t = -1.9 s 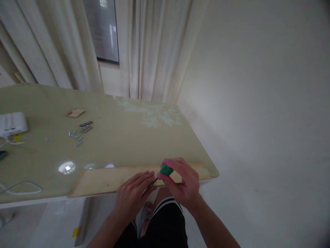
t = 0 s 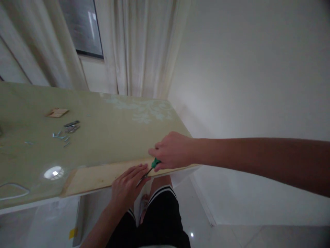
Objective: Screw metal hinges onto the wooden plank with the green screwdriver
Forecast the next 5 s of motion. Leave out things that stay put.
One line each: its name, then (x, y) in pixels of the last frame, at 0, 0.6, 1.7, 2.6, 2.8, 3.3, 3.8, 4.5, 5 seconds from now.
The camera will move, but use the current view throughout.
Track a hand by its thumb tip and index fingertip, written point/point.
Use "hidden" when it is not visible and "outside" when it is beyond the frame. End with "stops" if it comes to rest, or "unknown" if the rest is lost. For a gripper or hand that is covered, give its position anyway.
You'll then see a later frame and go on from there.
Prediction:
green-handled screwdriver: (155, 163) (148, 170) (154, 161) (159, 171) (180, 171) (167, 178) (166, 174) (167, 171) (168, 170)
long wooden plank with metal hinge: (131, 172) (132, 172) (133, 172) (133, 171) (141, 170) (139, 169) (140, 172) (141, 171) (143, 170)
left hand: (148, 175)/(149, 168) (147, 175)/(149, 168) (147, 175)/(149, 168) (146, 176)/(148, 169) (138, 181)/(142, 166) (119, 181)/(122, 162) (120, 184)/(125, 164) stops
right hand: (153, 165)/(159, 157) (158, 167)/(155, 166) (158, 166)/(161, 163) (167, 166)/(167, 168) (183, 171)/(179, 169) (163, 179)/(160, 160) (161, 177)/(160, 162) stops

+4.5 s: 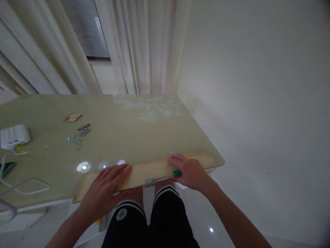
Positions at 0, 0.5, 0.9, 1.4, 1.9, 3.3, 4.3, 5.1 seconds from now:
green-handled screwdriver: (176, 174) (177, 173) (177, 173) (178, 173) (177, 169) (171, 161) (165, 141) (166, 141)
long wooden plank with metal hinge: (147, 173) (150, 172) (148, 173) (148, 173) (151, 168) (151, 156) (151, 137) (152, 138)
left hand: (128, 186)/(131, 166) (130, 186)/(131, 165) (128, 187)/(131, 166) (129, 186)/(132, 167) (130, 184)/(133, 167) (132, 160)/(126, 161) (134, 144)/(139, 138) (142, 146)/(142, 137)
right hand: (171, 179)/(168, 163) (171, 178)/(169, 163) (171, 180)/(169, 161) (171, 180)/(170, 162) (172, 179)/(170, 162) (171, 161)/(167, 152) (165, 143)/(166, 139) (161, 141)/(164, 138)

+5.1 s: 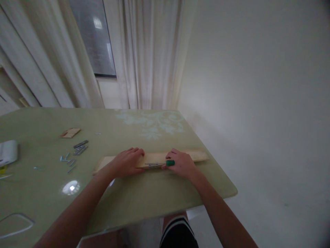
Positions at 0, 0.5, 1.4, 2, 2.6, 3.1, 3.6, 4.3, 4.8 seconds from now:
green-handled screwdriver: (170, 163) (159, 140) (165, 146) (165, 146) (170, 180) (165, 223) (156, 194) (158, 199) (163, 197)
long wooden plank with metal hinge: (154, 160) (152, 160) (152, 161) (151, 160) (151, 194) (149, 210) (151, 204) stops
left hand: (142, 169)/(143, 158) (145, 170)/(148, 158) (147, 170)/(147, 156) (147, 169)/(147, 156) (144, 208)/(144, 184) (144, 225)/(146, 199) (145, 219)/(146, 195) stops
right hand: (164, 164)/(167, 160) (161, 140)/(162, 138) (167, 139)/(171, 133) (168, 139)/(170, 130) (167, 181)/(167, 165) (162, 242)/(157, 229) (153, 208)/(152, 192) (144, 195)/(162, 187) (152, 194)/(167, 186)

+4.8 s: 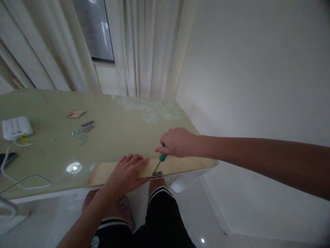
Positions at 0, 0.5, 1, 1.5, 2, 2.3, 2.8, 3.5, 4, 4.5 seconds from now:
green-handled screwdriver: (162, 157) (155, 170) (155, 173) (156, 170) (158, 167) (159, 165) (156, 169) (154, 165) (163, 153) (166, 156)
long wooden plank with metal hinge: (153, 168) (150, 170) (148, 172) (142, 174) (141, 174) (151, 170) (150, 171) (150, 173) (149, 171) (152, 169)
left hand: (147, 177)/(148, 161) (147, 177)/(147, 163) (147, 177)/(147, 165) (145, 177)/(145, 168) (146, 177)/(144, 169) (147, 178)/(148, 163) (146, 177)/(146, 165) (148, 179)/(145, 168) (151, 173)/(155, 163) (153, 171)/(155, 172)
right hand: (155, 154)/(166, 152) (153, 164)/(160, 161) (153, 166)/(158, 165) unknown

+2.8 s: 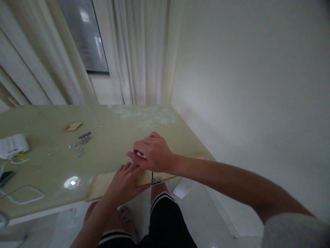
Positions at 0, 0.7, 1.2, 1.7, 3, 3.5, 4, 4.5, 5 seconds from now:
green-handled screwdriver: (153, 174) (149, 170) (158, 157) (160, 160) (149, 167) (153, 161) (150, 164) (151, 158) (154, 160)
long wooden plank with metal hinge: (148, 177) (149, 179) (148, 177) (150, 175) (164, 173) (168, 171) stops
left hand: (145, 184)/(145, 171) (147, 185)/(144, 174) (150, 179)/(153, 168) (151, 177)/(153, 178) (146, 177)/(150, 169) (145, 176)/(150, 175) (145, 176)/(151, 173) (142, 178)/(148, 177) (143, 178)/(150, 176)
right hand: (127, 155)/(137, 155) (142, 147)/(143, 166) (150, 150)/(146, 152) (153, 166)/(154, 158) (141, 174)/(143, 161) (149, 167)/(149, 159) (144, 172)/(151, 161) (144, 164)/(150, 157) (147, 164)/(154, 155)

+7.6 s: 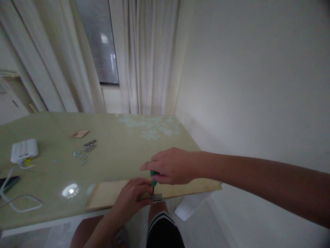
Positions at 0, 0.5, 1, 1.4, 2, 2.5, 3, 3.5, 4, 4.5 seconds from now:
green-handled screwdriver: (154, 177) (155, 178) (156, 180) (156, 178) (151, 184) (152, 176) (152, 178) (153, 180) (156, 181) (154, 177)
right hand: (151, 180)/(145, 171) (148, 170)/(156, 164) (149, 172)/(150, 168) (146, 169)/(156, 164) (146, 187)/(142, 184) (148, 184)/(142, 178) (146, 180)/(144, 172) (142, 175)/(150, 166) (147, 173)/(155, 168) (145, 168)/(158, 166)

